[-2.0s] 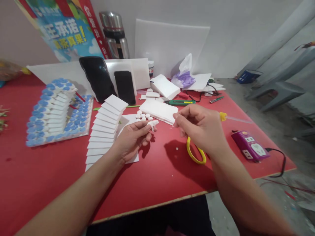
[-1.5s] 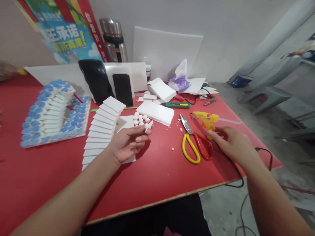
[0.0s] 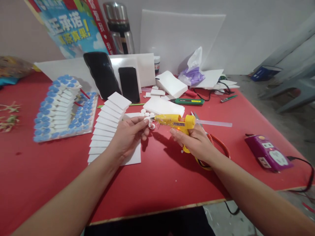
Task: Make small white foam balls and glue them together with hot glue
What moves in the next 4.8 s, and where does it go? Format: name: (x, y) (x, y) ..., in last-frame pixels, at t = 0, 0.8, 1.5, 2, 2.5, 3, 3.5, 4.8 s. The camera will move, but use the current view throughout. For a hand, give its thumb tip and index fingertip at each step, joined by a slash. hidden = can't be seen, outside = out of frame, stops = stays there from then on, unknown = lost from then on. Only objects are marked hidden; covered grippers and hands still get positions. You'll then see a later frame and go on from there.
yellow hot glue gun: (180, 124) (179, 125) (181, 124) (182, 121) (227, 114) (226, 119) stops
left hand: (153, 120)/(152, 125) (154, 120)/(152, 125) (154, 120)/(153, 124) (154, 120)/(153, 123) (154, 121)/(154, 124) (155, 123)/(153, 124) (154, 123)/(149, 120) (157, 126)/(149, 124)
right hand: (170, 129)/(168, 135) (169, 130)/(164, 127) (170, 130)/(165, 127) (172, 127)/(179, 139) (216, 118)/(226, 130) (224, 134)/(233, 137) (161, 121)/(149, 113) (160, 129)/(146, 123)

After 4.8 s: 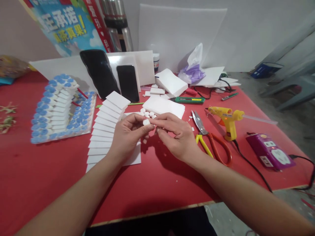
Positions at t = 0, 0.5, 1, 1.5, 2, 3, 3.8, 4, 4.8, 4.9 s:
small white foam ball piece: (146, 122) (147, 123) (147, 124) (146, 123) (146, 122) (149, 129) (154, 125) (152, 121) stops
left hand: (156, 125)/(148, 124) (157, 126)/(148, 125) (158, 130)/(147, 125) (157, 127)/(146, 124) (156, 125)/(146, 124) (154, 132)/(146, 131) (159, 128)/(156, 122) (156, 123)/(151, 120) (158, 124)/(154, 118) (158, 123)/(155, 120)
right hand: (160, 128)/(145, 123) (160, 128)/(145, 123) (162, 128)/(146, 124) (161, 128)/(144, 125) (164, 129)/(145, 123) (152, 132)/(150, 131) (154, 118)/(158, 133) (158, 115)/(161, 127) (155, 122)/(158, 124) (154, 122)/(158, 125)

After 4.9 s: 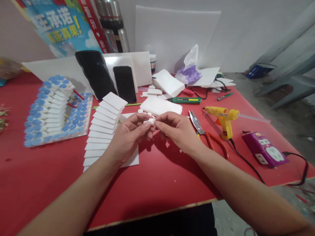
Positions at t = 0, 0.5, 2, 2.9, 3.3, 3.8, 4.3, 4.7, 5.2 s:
small white foam ball piece: (151, 121) (152, 122) (157, 122) (151, 125) (154, 128) (152, 125) (155, 125) (152, 124) (156, 125)
left hand: (155, 124)/(152, 120) (155, 124)/(154, 121) (159, 127)/(155, 121) (152, 122)/(150, 129) (159, 130)/(156, 131) (160, 131)/(156, 125) (155, 123)/(157, 122) (153, 125)/(152, 120) (157, 130)/(155, 122)
right hand: (152, 122)/(156, 126) (155, 120)/(158, 128) (156, 120)/(158, 124) (149, 128)/(154, 126) (159, 116)/(160, 124) (154, 127)/(156, 124) (156, 123)/(160, 125) (191, 130)/(193, 127) (206, 145)/(208, 139)

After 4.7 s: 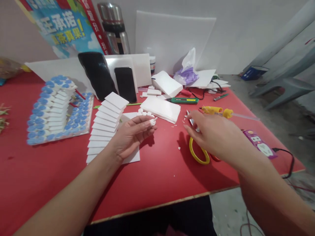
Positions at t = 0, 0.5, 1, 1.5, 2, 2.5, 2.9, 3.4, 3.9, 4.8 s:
small white foam ball piece: (153, 122) (157, 123) (158, 124) (157, 126) (159, 126) (158, 126) (161, 129) (160, 129) (160, 129) (162, 132)
scissors with yellow and red handles: (197, 130) (199, 131) (197, 134) (172, 136) (172, 137) (183, 135) (178, 139) (178, 140) (179, 142) (202, 132)
left hand: (154, 123)/(153, 119) (158, 127)/(155, 120) (160, 128)/(156, 122) (161, 129)/(157, 122) (163, 130)/(159, 125) (160, 130)/(157, 123) (162, 133)/(160, 126) (163, 138)/(163, 129) (163, 135)/(162, 131) (165, 136)/(162, 130)
right hand: (189, 129)/(191, 126) (203, 143)/(205, 137) (188, 151)/(196, 131) (166, 159)/(172, 134) (164, 153)/(171, 136) (175, 151)/(179, 133) (166, 164)/(175, 135) (167, 161)/(176, 137) (172, 156)/(179, 138) (201, 139)/(206, 133)

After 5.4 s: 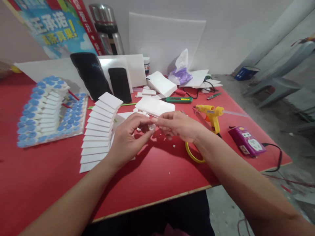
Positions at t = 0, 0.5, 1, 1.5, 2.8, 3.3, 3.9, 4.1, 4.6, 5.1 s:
small white foam ball piece: (152, 127) (153, 127) (152, 126) (154, 128) (150, 124) (146, 122) (147, 131) (147, 131) (145, 128) (144, 128)
left hand: (155, 130)/(158, 124) (156, 130)/(157, 127) (157, 130)/(154, 126) (156, 131)/(157, 128) (152, 122)/(151, 127) (149, 123)/(148, 120) (148, 132)/(148, 131) (149, 131)/(148, 130) (147, 126)/(148, 126) (139, 118)/(143, 117)
right hand: (149, 122)/(161, 128) (152, 125)/(156, 131) (153, 121)/(155, 128) (151, 130)/(158, 132) (152, 127)/(150, 113) (166, 109)/(167, 112) (169, 108)/(169, 112) (170, 107)/(170, 112) (164, 134)/(160, 138) (160, 145)/(151, 138)

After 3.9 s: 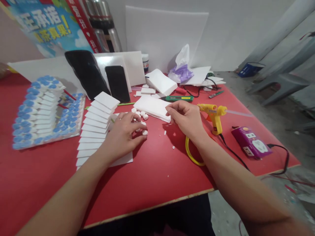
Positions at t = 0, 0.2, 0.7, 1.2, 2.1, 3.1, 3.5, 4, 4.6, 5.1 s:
left hand: (147, 133)/(147, 132) (147, 132)/(147, 131) (145, 127)/(146, 128) (136, 119)/(141, 118) (140, 122)/(144, 121) (138, 122)/(143, 121) (140, 124)/(146, 124) (141, 125)/(146, 125) stops
right hand: (167, 108)/(168, 113) (169, 108)/(169, 112) (163, 135)/(159, 140) (158, 146)/(150, 139) (144, 178)/(150, 141) (163, 114)/(163, 108) (160, 117)/(162, 113) (161, 116)/(162, 114) (162, 114)/(162, 114) (163, 113)/(162, 113)

